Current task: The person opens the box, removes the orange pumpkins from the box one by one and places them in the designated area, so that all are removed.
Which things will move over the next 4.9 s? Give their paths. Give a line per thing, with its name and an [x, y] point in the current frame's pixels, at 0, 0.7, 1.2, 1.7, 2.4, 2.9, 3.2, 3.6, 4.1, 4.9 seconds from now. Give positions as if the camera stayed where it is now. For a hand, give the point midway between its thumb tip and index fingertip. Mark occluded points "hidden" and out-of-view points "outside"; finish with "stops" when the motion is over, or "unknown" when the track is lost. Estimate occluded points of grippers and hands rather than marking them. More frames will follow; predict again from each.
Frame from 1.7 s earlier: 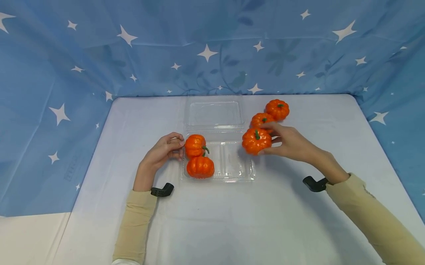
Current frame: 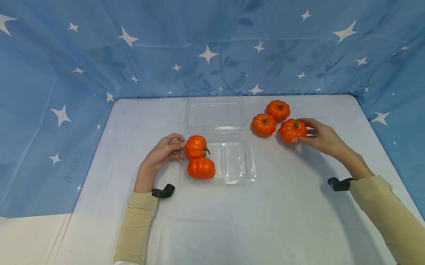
right hand: [301, 129] [304, 126] [302, 124] [302, 122] [294, 113] [276, 116] [261, 118] [242, 131] [222, 149] [207, 164]

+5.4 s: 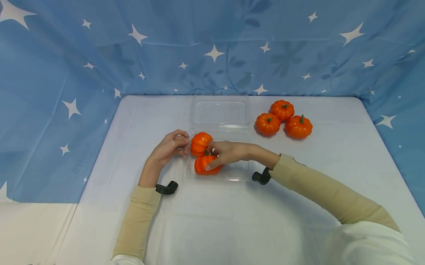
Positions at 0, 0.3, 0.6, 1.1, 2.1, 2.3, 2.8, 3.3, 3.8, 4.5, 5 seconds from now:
small orange pumpkin: [208, 164] [208, 164] [209, 165] [215, 164] [229, 159] [233, 159] [244, 154] [260, 148] [272, 143] [274, 145] [270, 145]
right hand: [210, 162] [210, 163] [211, 163] [219, 164] [233, 162] [238, 161] [250, 159] [266, 153] [277, 148] [278, 148] [275, 149]

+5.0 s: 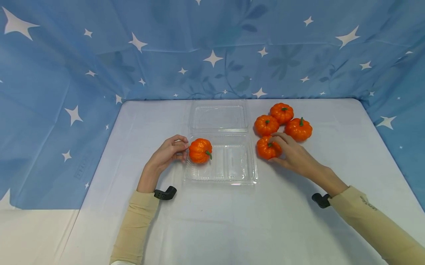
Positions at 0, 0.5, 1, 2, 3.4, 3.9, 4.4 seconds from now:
right hand: [274, 152] [273, 150] [267, 142] [225, 145] [204, 152] stops

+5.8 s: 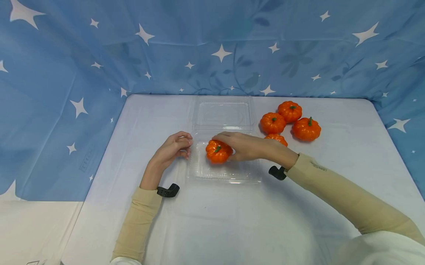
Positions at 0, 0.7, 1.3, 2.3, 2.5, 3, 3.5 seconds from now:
small orange pumpkin: [219, 150] [232, 146] [249, 142] [290, 149] [300, 152] [304, 151] [305, 150]
right hand: [222, 151] [237, 146] [258, 143] [300, 151] [309, 154] [313, 154] [313, 151]

